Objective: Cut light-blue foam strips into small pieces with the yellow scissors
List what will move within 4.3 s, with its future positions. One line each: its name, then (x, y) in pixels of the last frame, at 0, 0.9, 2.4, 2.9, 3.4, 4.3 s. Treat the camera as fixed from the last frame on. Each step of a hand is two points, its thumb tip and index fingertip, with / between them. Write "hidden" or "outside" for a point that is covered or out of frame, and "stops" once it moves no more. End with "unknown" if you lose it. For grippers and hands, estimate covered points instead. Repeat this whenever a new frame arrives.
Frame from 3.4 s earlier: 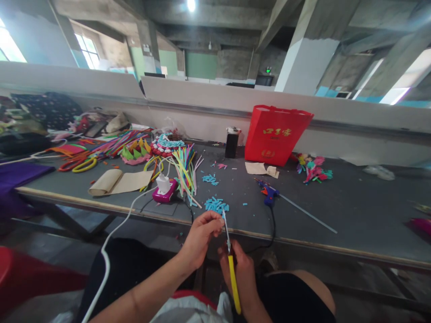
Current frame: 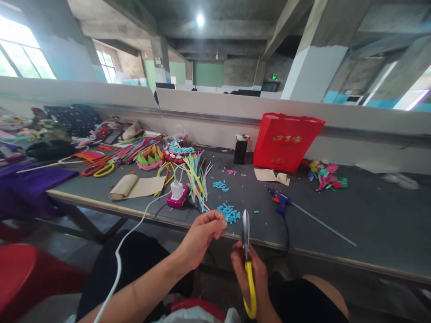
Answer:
yellow-handled scissors: (247, 258) (242, 223) (238, 224) (239, 228) (254, 227) (265, 228)
small light-blue foam piece: (226, 222) (227, 186) (225, 188) (225, 189) (225, 188) (224, 184)
left hand: (226, 225)/(225, 226) (227, 189)/(227, 191) (225, 191)/(225, 193) (225, 193)/(225, 195) (226, 190)/(224, 194) (222, 188)/(226, 186)
right hand: (233, 253)/(233, 251) (237, 221)/(240, 212) (236, 220)/(236, 213) (238, 224)/(236, 218) (245, 220)/(245, 222) (254, 223)/(252, 226)

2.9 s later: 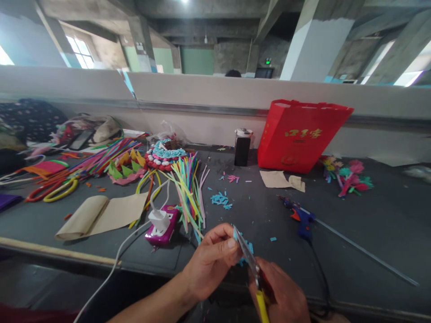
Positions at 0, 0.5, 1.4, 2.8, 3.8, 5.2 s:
yellow-handled scissors: (259, 284) (286, 292) (305, 292) outside (283, 280) (268, 284)
small light-blue foam piece: (235, 233) (235, 231) (227, 201) hidden hidden hidden
small light-blue foam piece: hidden hidden hidden hidden (229, 218) (246, 234)
left hand: (237, 243)/(237, 243) (237, 237)/(234, 241) (226, 207)/(229, 202) (232, 231)/(230, 233) (231, 223)/(228, 222) (249, 242)/(246, 240)
right hand: (255, 276)/(251, 262) (271, 281)/(268, 273) (287, 287)/(279, 281) outside (261, 272)/(257, 248) (274, 281)/(264, 260)

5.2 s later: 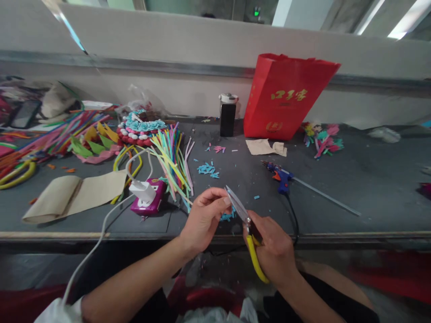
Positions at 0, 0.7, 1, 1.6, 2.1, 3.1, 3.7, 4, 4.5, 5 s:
yellow-handled scissors: (249, 231) (250, 230) (251, 231) (268, 240) (268, 237) (258, 244) (247, 239) stops
small light-blue foam piece: (228, 193) (224, 192) (225, 193) (246, 228) (244, 228) (229, 200) (224, 197) stops
left hand: (231, 199)/(228, 199) (226, 198)/(223, 197) (227, 199)/(224, 199) (239, 230)/(245, 231) (239, 225)/(241, 228) (230, 205)/(228, 206) (227, 202)/(224, 204) (227, 201)/(225, 205) (227, 203)/(225, 206) (224, 201)/(222, 204)
right hand: (254, 229)/(245, 215) (252, 229)/(247, 215) (249, 228)/(247, 216) (250, 232)/(249, 231) (252, 230)/(249, 227) (247, 237)/(247, 227) (246, 234)/(244, 224) (247, 233)/(244, 224) (250, 234)/(244, 226) (246, 233)/(245, 224)

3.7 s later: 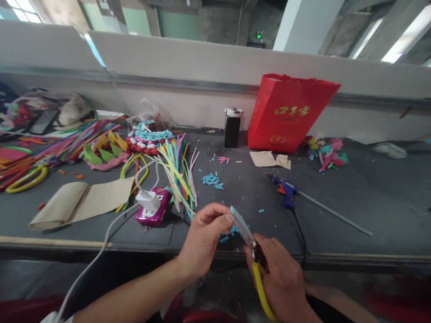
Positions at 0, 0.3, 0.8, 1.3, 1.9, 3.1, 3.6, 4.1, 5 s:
yellow-handled scissors: (254, 256) (254, 255) (253, 255) (255, 254) (260, 253) (292, 250) (267, 254) (277, 249) (273, 248)
small light-blue foam piece: hidden hidden hidden hidden hidden (231, 210) (233, 199) (255, 239) (252, 238)
left hand: (234, 216)/(231, 218) (234, 215)/(232, 218) (234, 217)/(232, 220) (232, 214)/(229, 217) (228, 207)/(225, 209) (230, 209)/(230, 213) (232, 199)/(231, 203) (256, 239)/(250, 243) (253, 240)/(250, 243)
right hand: (252, 250)/(250, 239) (254, 250)/(250, 239) (257, 251)/(250, 241) (252, 250)/(251, 239) (254, 247)/(255, 237) (277, 241)/(275, 235) (258, 246)/(259, 235) (261, 242)/(258, 237) (259, 242)/(254, 236)

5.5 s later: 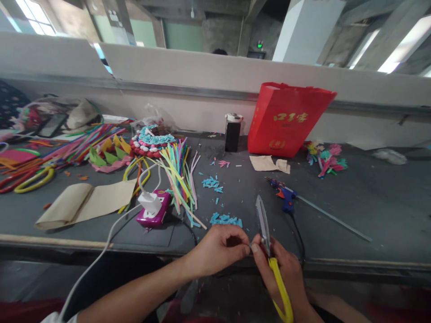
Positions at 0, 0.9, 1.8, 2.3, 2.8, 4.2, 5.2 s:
yellow-handled scissors: (269, 254) (259, 262) (252, 251) (253, 253) (252, 254) (263, 254) (275, 253)
small light-blue foam piece: (251, 247) (235, 213) (228, 212) (229, 212) (230, 213) (232, 217) (256, 248)
left hand: (251, 248)/(250, 252) (237, 218)/(235, 217) (233, 219)/(228, 218) (234, 220)/(228, 218) (233, 221)/(229, 218) (236, 223)/(232, 220) (256, 254)/(257, 249)
right hand: (256, 248)/(252, 243) (252, 256)/(251, 242) (256, 251)/(252, 234) (261, 254)/(252, 237) (263, 255)/(250, 237) (253, 247)/(251, 241) (258, 252)/(250, 250)

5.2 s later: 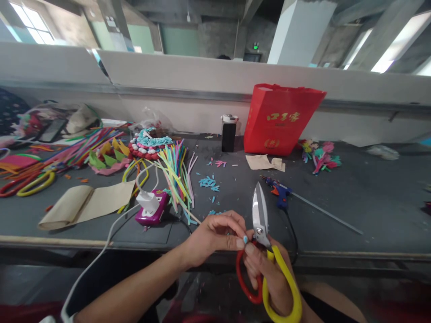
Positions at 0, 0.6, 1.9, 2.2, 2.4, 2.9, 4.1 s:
yellow-handled scissors: (265, 245) (269, 244) (254, 250) (253, 250) (254, 251) (251, 250) (257, 255)
small light-blue foam piece: (246, 240) (247, 226) (232, 210) (233, 210) (232, 210) (231, 208) (221, 201)
left hand: (246, 245)/(247, 241) (251, 232)/(247, 230) (235, 214)/(232, 218) (236, 215)/(232, 219) (236, 216)/(232, 220) (234, 214)/(231, 214) (222, 202)/(220, 203)
right hand: (248, 244)/(243, 244) (249, 236)/(248, 236) (252, 246)/(248, 235) (253, 247)/(249, 237) (256, 249)/(251, 238) (245, 248)/(245, 249) (248, 250)/(246, 250)

